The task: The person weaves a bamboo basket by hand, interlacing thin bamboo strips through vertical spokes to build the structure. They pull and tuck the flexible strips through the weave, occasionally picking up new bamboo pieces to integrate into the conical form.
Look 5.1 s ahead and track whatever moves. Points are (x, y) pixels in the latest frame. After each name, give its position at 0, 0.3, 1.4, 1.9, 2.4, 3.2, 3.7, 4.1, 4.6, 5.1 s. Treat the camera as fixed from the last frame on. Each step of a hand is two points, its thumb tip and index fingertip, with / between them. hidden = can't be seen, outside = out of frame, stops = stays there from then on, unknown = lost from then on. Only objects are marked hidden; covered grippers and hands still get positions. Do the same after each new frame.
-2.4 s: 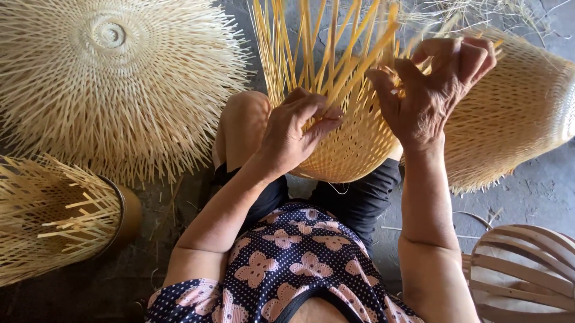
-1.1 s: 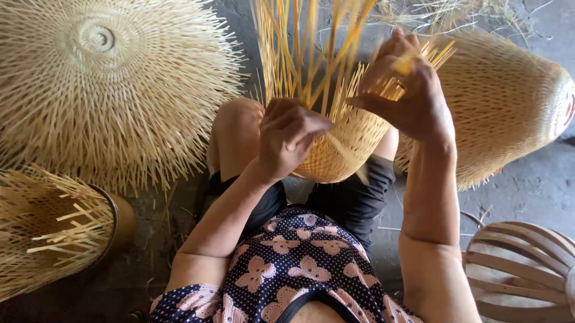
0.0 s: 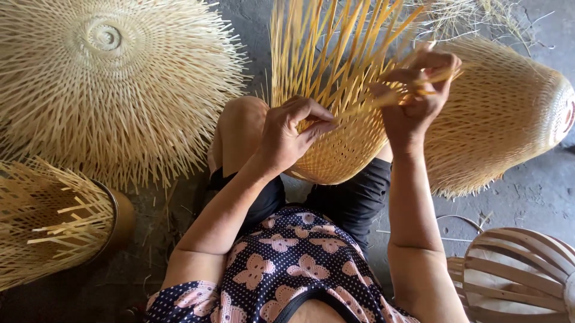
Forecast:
left hand: (332, 125)/(326, 119) (308, 95)/(303, 80) (327, 108)/(315, 99) (322, 124)/(314, 112) (323, 120)/(327, 125) (332, 121)/(325, 118) (333, 122)/(326, 107) (337, 106)/(327, 89) (330, 125)/(323, 125) (330, 123)/(332, 125)
right hand: (368, 81)/(383, 79) (374, 80)/(387, 79) (367, 59)/(370, 51) (361, 65)/(371, 62) (352, 79)/(363, 57) (345, 103)/(360, 77) (367, 67)/(379, 61) (352, 83)/(367, 61) (337, 95)/(354, 66) (332, 101)/(346, 76)

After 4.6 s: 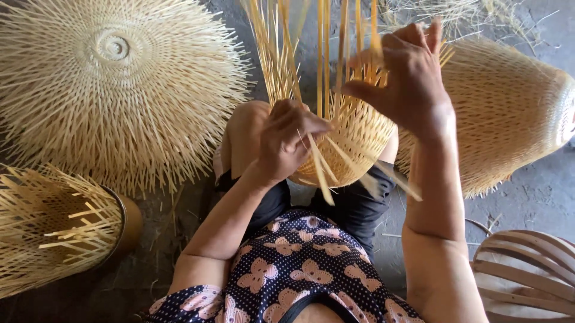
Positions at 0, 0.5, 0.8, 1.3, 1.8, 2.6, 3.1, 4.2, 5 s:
left hand: (332, 127)/(325, 126) (332, 124)/(334, 126) (336, 127)/(326, 118) (333, 122)/(328, 111) (333, 127)/(332, 122) (332, 117)/(332, 111) (317, 119)/(320, 100) (328, 127)/(323, 128) (330, 125)/(325, 125)
right hand: (339, 97)/(355, 68) (334, 103)/(348, 78) (344, 125)/(353, 106) (368, 60)/(377, 54) (354, 70)/(376, 42) (362, 53)/(369, 44) (359, 56)/(367, 47) (347, 80)/(360, 59) (336, 108)/(349, 78)

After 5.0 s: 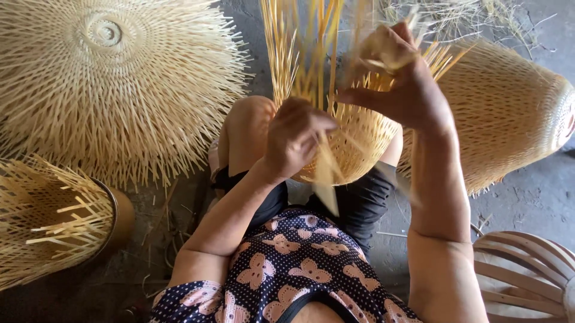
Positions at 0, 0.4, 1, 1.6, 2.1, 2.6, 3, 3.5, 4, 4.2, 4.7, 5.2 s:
left hand: (334, 125)/(330, 124) (338, 122)/(326, 115) (334, 118)/(332, 107) (330, 120)/(332, 119) (334, 119)/(334, 123) (338, 118)/(328, 114) (326, 102)/(327, 88) (329, 93)/(318, 74) (334, 104)/(322, 87) (329, 100)/(321, 79) (327, 110)/(317, 87) (330, 113)/(312, 93)
right hand: (341, 107)/(355, 77) (369, 95)/(379, 75) (371, 55)/(388, 40) (336, 88)/(367, 67) (330, 97)/(351, 72) (362, 73)/(378, 57) (382, 58)/(391, 67) (410, 48)/(416, 50) (419, 47)/(417, 42) (405, 41)/(399, 47) (381, 38)/(380, 39) (378, 44)/(379, 36)

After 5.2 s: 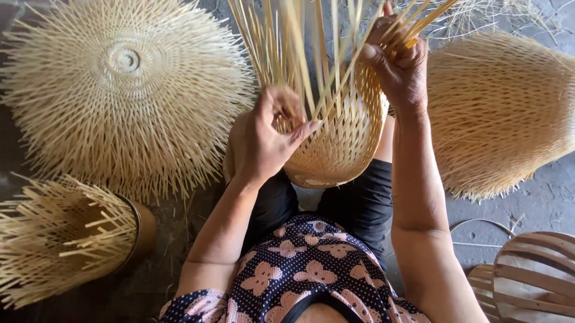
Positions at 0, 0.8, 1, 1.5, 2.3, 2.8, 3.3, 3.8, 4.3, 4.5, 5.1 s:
partly woven bamboo basket with long spokes: (334, 127) (337, 127) (338, 127) (337, 127) (337, 126) (336, 126) (334, 128) (331, 127) (343, 130) (341, 131) (347, 135)
left hand: (318, 118)/(299, 100) (328, 127)/(317, 118) (321, 128)/(319, 127) (324, 124)/(323, 128) (329, 118)/(322, 106) (325, 123)/(318, 124) (322, 121)/(323, 126) (324, 117)/(317, 111) (337, 108)/(335, 101) (337, 109)/(331, 96) (332, 124)/(321, 126)
right hand: (361, 47)/(364, 39) (347, 72)/(354, 44) (348, 85)/(355, 65) (332, 98)/(348, 74) (354, 53)/(364, 48) (329, 88)/(351, 59) (321, 99)/(330, 77) (346, 71)/(358, 57) (381, 42)/(376, 47) (383, 45)/(384, 37) (352, 71)/(377, 57)

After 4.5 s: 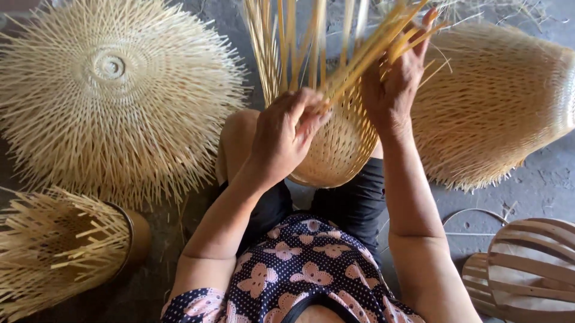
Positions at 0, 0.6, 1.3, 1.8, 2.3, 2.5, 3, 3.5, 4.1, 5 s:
partly woven bamboo basket with long spokes: (332, 131) (339, 135) (317, 119) (303, 126) (337, 130) (339, 132) (341, 122) (328, 123) (328, 123) (335, 126)
left hand: (328, 110)/(321, 97) (324, 124)/(313, 127) (315, 112)/(316, 108) (294, 115)/(297, 116) (332, 123)/(320, 114) (333, 123)/(323, 113) (342, 129)/(332, 124) (314, 109)/(292, 81) (327, 120)/(304, 99) (323, 124)/(316, 117)
right hand: (370, 45)/(371, 38) (341, 72)/(365, 57) (349, 65)/(356, 58) (304, 86)/(325, 64) (362, 92)/(375, 68) (368, 75)/(385, 71) (385, 33)/(382, 23) (370, 47)/(372, 31) (368, 42)/(368, 36) (341, 94)/(353, 71)

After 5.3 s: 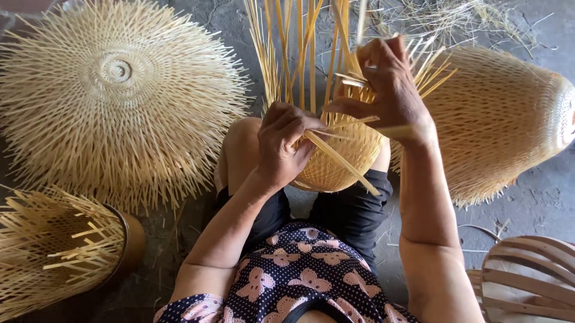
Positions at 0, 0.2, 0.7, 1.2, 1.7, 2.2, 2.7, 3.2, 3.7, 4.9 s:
left hand: (327, 133)/(318, 129) (329, 135)/(318, 124) (327, 135)/(318, 122) (324, 133)/(317, 133) (323, 136)/(313, 131) (323, 136)/(314, 126) (328, 130)/(321, 124) (331, 133)/(329, 124) (326, 133)/(325, 127) (323, 135)/(320, 133)
right hand: (329, 115)/(355, 84) (366, 115)/(364, 91) (366, 67)/(365, 67) (331, 101)/(364, 80) (324, 119)/(343, 96) (347, 111)/(354, 88) (367, 54)/(359, 54) (341, 83)/(350, 56) (340, 94)/(349, 74) (330, 116)/(341, 90)

